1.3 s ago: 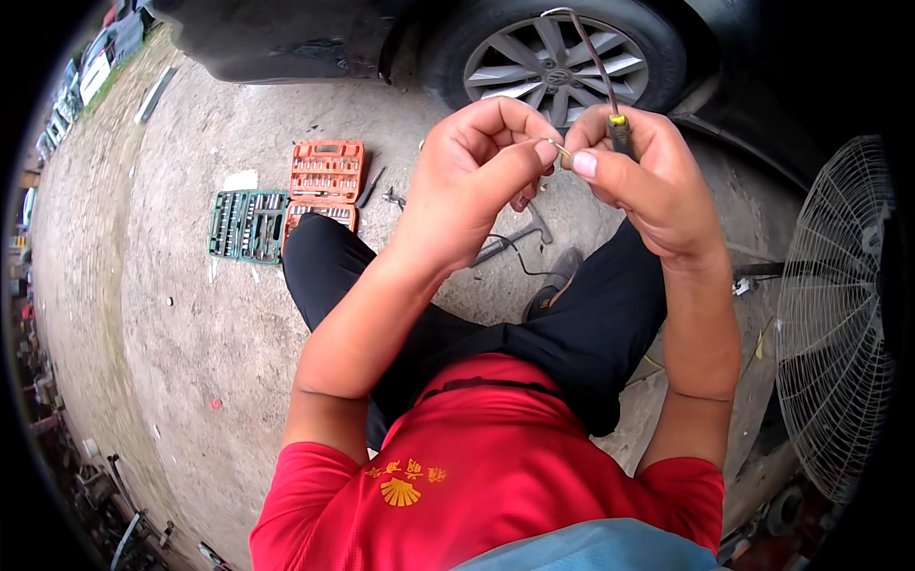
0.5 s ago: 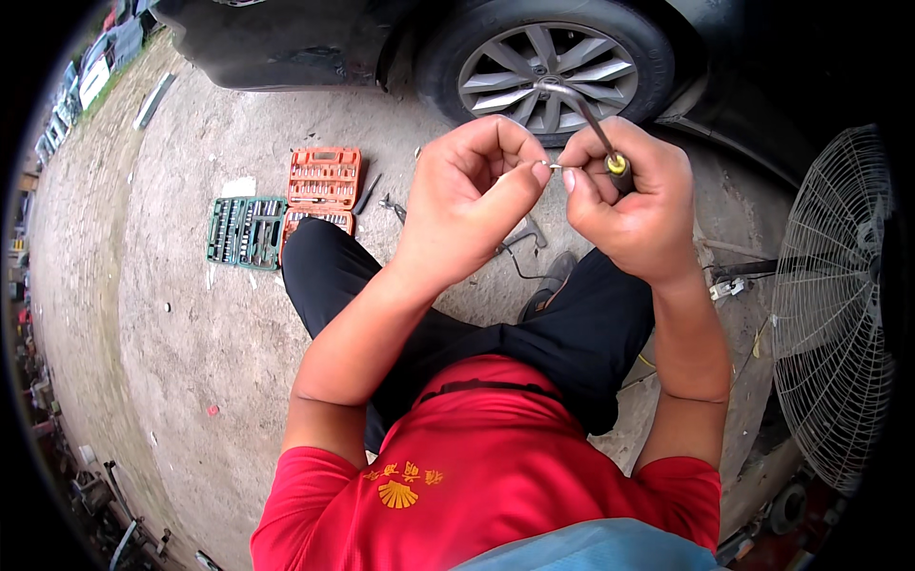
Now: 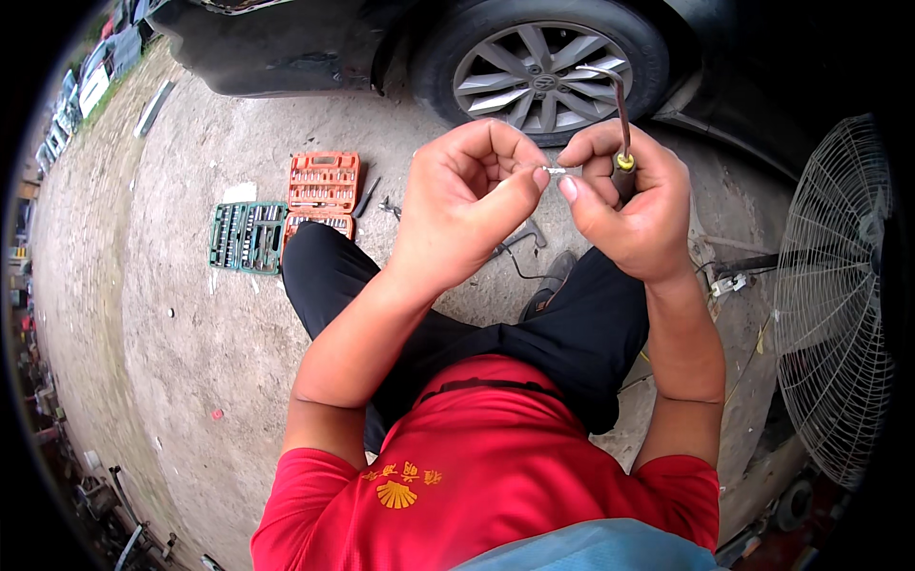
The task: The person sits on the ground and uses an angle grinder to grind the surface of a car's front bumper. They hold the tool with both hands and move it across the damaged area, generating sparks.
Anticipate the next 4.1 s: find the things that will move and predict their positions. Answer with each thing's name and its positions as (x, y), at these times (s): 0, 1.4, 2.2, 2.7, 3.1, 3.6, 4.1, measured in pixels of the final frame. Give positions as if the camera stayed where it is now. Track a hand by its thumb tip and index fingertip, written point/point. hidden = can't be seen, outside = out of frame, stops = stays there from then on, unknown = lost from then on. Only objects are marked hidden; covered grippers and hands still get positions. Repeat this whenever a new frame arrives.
orange angle grinder: hidden hidden (458, 204) (492, 212) (508, 179) (551, 136) (554, 139)
hook pick with black and yellow handle: (626, 147) (556, 167) (585, 208) (598, 227) (598, 227) hidden hidden
left hand: (542, 177)/(541, 172) (554, 184)/(547, 182) (434, 215)/(428, 201) (475, 234)/(466, 228) (495, 215)/(485, 216) (525, 209)/(535, 197) (530, 231)/(521, 195)
right hand: (569, 182)/(569, 165) (579, 179)/(580, 172) (599, 234)/(602, 239) (609, 247)/(611, 249) (623, 170)/(622, 177) (540, 148)/(516, 143) (537, 153)/(525, 140)

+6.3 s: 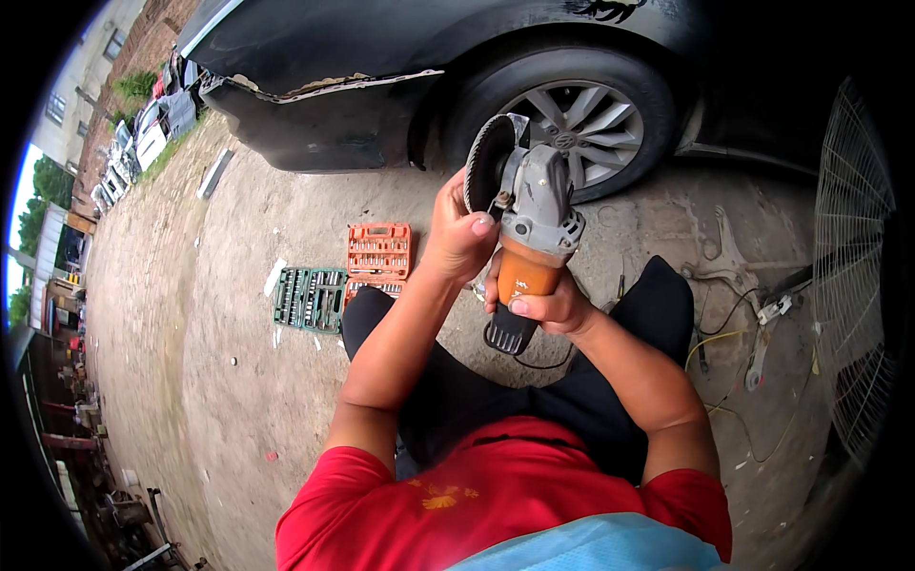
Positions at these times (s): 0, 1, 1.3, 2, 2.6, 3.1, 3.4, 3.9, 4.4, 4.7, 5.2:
orange angle grinder: (530, 254) (603, 153) (634, 152) (610, 208) (609, 209) (612, 211) (624, 213) (628, 204) (623, 194) (617, 214) (628, 143)
left hand: (491, 223)/(509, 151) (585, 261)/(577, 223) (584, 249)/(569, 212) (591, 153)/(587, 107) (591, 157)/(592, 104) (597, 155)/(593, 97) (618, 165)/(583, 82) (572, 264)/(563, 184) (596, 284)/(569, 229) (565, 274)/(546, 238) (586, 233)/(580, 218)
right hand: (518, 308)/(491, 264) (577, 175)/(578, 165) (603, 172)/(606, 155) (625, 242)/(568, 218) (609, 258)/(559, 224) (612, 262)/(561, 226) (647, 257)/(585, 236) (627, 243)/(584, 208) (597, 245)/(583, 188) (605, 273)/(570, 226) (597, 159)/(597, 158)

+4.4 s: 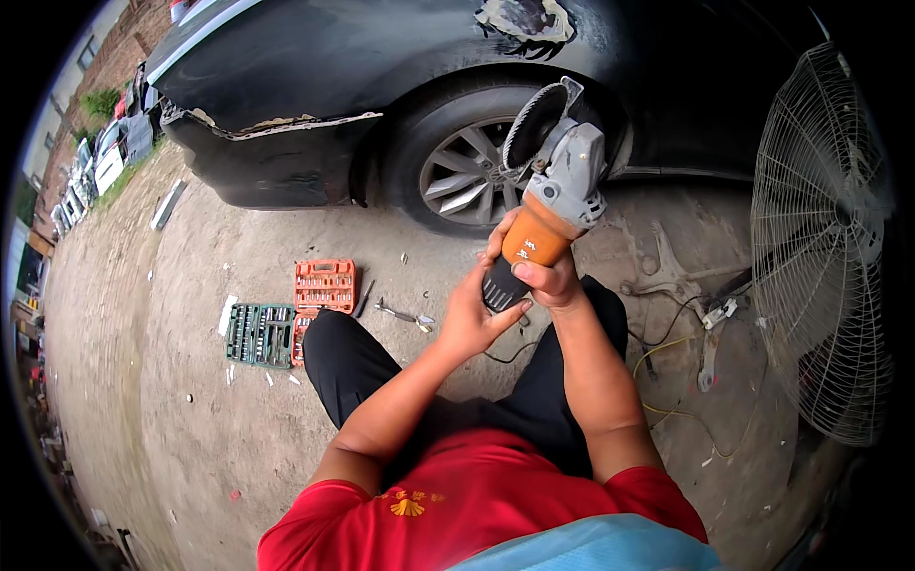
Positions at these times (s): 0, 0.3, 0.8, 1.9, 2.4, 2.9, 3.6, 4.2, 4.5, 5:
orange angle grinder: (545, 221) (539, 240) (551, 173) (581, 108) (590, 90) (594, 87) (588, 83) (590, 80) (588, 74) (582, 61)
left hand: (525, 306)/(498, 257) (497, 299)/(475, 267) (514, 260)/(509, 247) (571, 210)/(555, 185) (610, 176)/(594, 154) (611, 172)/(600, 155) (611, 169)/(601, 154) (607, 166)/(598, 149) (606, 159)/(597, 144) (608, 148)/(597, 135)
right hand: (518, 270)/(505, 219) (526, 295)/(493, 255) (520, 191)/(521, 190) (551, 122)/(555, 131) (560, 104)/(574, 104) (563, 100)/(579, 102) (560, 98)/(576, 100) (560, 92)/(575, 97) (558, 83)/(572, 89) (554, 75)/(569, 80)

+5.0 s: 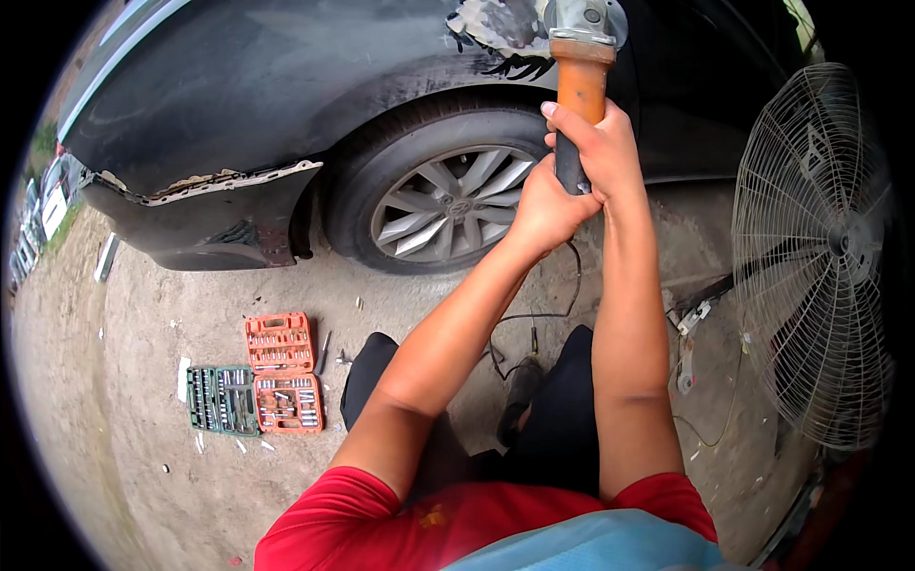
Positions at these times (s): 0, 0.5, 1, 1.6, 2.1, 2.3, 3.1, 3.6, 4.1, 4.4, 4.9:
orange angle grinder: (580, 86) (586, 89) (592, 88) (593, 90) (586, 83) (576, 74) (583, 85) (581, 88) (593, 95) (590, 94) (588, 106)
left hand: (608, 195)/(592, 176) (607, 196)/(593, 176) (609, 192)/(595, 172) (606, 194)/(590, 174) (605, 189)/(584, 171) (603, 177)/(583, 162) (606, 192)/(591, 174) (600, 197)/(586, 179) (606, 194)/(585, 176) (603, 200)/(587, 180) (605, 207)/(584, 188)

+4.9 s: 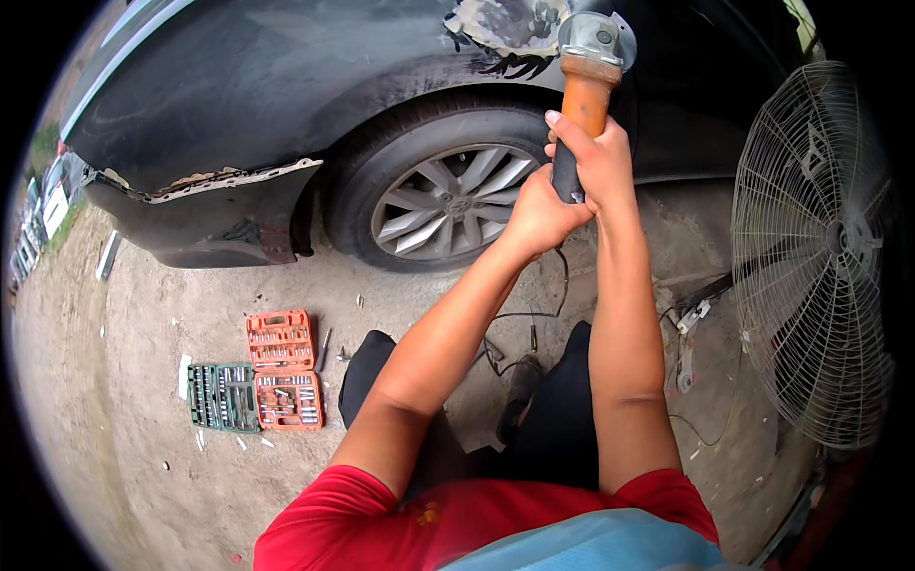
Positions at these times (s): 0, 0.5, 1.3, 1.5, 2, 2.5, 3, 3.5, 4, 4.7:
orange angle grinder: (585, 103) (588, 95) (592, 87) (592, 94) (594, 97) (591, 94) (590, 86) (591, 80) (586, 83) (591, 88)
right hand: (550, 112)/(562, 120) (552, 105)/(562, 115) (560, 100)/(567, 107) (559, 102)/(565, 111) (561, 105)/(566, 116) (558, 106)/(564, 115) (555, 96)/(561, 105) stops

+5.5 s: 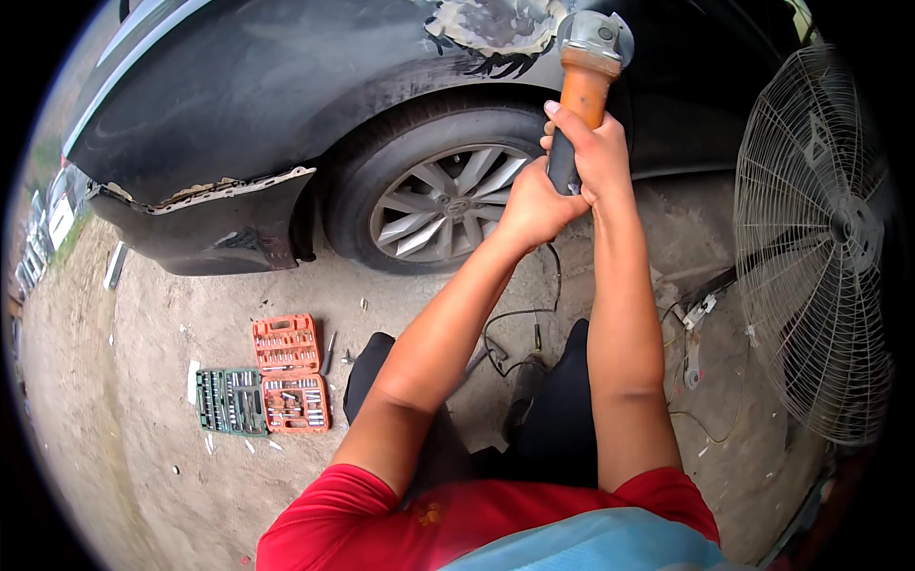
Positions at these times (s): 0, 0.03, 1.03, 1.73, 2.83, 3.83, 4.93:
orange angle grinder: (583, 96) (581, 92) (581, 96) (569, 98) (572, 107) (565, 122) (553, 134)
left hand: (593, 196)/(575, 178) (594, 195)/(575, 179) (595, 197)/(577, 181) (595, 199)/(580, 182) (595, 205)/(581, 187) (587, 216)/(569, 198) (568, 227)/(548, 206)
right hand: (545, 103)/(554, 111) (544, 103)/(553, 111) (543, 105)/(553, 113) (541, 113)/(553, 117) (542, 120)/(555, 123) (533, 139)/(543, 138) (518, 150)/(529, 149)

